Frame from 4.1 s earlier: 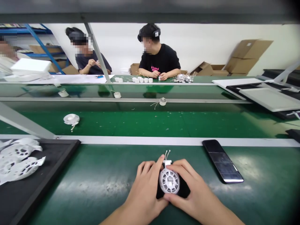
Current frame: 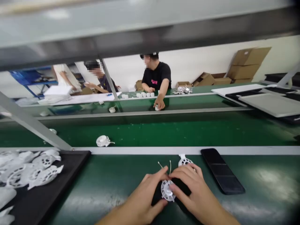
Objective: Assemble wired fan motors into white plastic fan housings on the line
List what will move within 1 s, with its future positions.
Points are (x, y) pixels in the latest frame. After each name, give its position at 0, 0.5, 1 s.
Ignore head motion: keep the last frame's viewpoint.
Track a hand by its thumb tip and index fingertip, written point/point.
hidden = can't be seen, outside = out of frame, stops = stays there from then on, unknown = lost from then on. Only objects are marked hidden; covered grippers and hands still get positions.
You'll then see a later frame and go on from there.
white plastic fan housing: (186, 165) (184, 166) (177, 179)
left hand: (165, 203)/(167, 167) (168, 203)/(170, 184) (164, 203)/(164, 167)
right hand: (173, 185)/(170, 177) (169, 189)/(166, 188) (174, 185)/(175, 165)

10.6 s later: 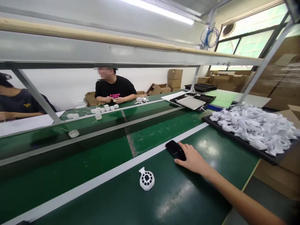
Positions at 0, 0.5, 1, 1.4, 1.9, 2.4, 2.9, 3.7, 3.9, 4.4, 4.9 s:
black smartphone: (176, 151) (150, 154) (136, 198) (128, 197) (124, 198) (121, 202) (120, 195) (120, 195) (121, 196) stops
white plastic fan housing: (147, 180) (147, 180) (147, 180) (152, 173) (151, 173) stops
right hand: (176, 158)/(177, 141) (152, 165)/(153, 139) (149, 189)/(145, 165) (151, 174)/(146, 165) (151, 177)/(146, 168) (150, 178)/(145, 169) (150, 179)/(145, 167) (153, 179)/(144, 168) stops

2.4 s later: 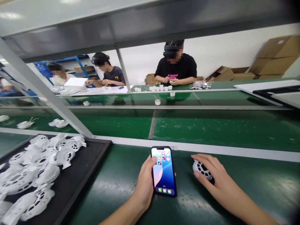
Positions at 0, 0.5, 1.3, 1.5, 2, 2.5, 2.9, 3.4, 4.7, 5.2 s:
left hand: (157, 156)/(162, 155) (155, 155)/(160, 149) (158, 160)/(163, 152) (158, 160)/(163, 153) (159, 161)/(164, 154) (161, 162)/(165, 154) (162, 163)/(167, 155) (162, 163)/(168, 156) (165, 165)/(168, 157) (166, 166)/(168, 157)

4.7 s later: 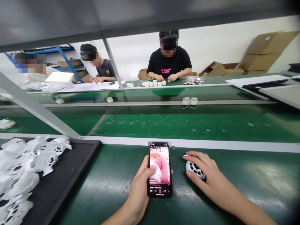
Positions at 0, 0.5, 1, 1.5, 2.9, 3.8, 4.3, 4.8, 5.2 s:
black smartphone: (160, 170) (160, 170) (160, 170) (159, 170) (160, 170) (170, 173) (151, 162) hidden hidden
white plastic fan housing: (195, 170) (196, 170) (196, 171) (195, 170) (196, 171) (195, 171) (197, 171) (226, 155) (226, 154)
round wired fan motor: (186, 101) (186, 101) (186, 101) (186, 101) (186, 101) (186, 101) (186, 101) (186, 101) (191, 115)
left hand: (157, 165)/(160, 156) (158, 166)/(161, 156) (155, 161)/(160, 155) (154, 159)/(160, 155) (155, 161)/(160, 155) (177, 205)/(172, 158) (149, 155)/(152, 143) (137, 148)/(134, 137) (202, 99)/(196, 93)
right hand: (190, 171)/(184, 161) (190, 171)/(183, 161) (190, 171)/(183, 162) (190, 172)/(183, 162) (190, 173)/(183, 162) (189, 173)/(182, 162) (189, 172)/(183, 162) (221, 157)/(214, 147) (220, 158)/(216, 146)

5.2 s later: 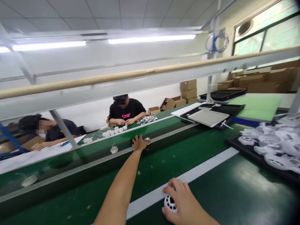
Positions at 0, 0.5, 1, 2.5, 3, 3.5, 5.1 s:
white plastic fan housing: (171, 203) (174, 208) outside outside outside outside outside
round wired fan motor: (146, 160) (156, 191) outside outside outside outside outside
round wired fan motor: (147, 141) (161, 189) outside (149, 210) (149, 210) (149, 210) hidden
left hand: (149, 141)/(145, 137) (163, 200)/(158, 184) outside outside outside outside unknown
right hand: (166, 213)/(163, 195) (167, 208)/(161, 200) outside outside outside outside unknown

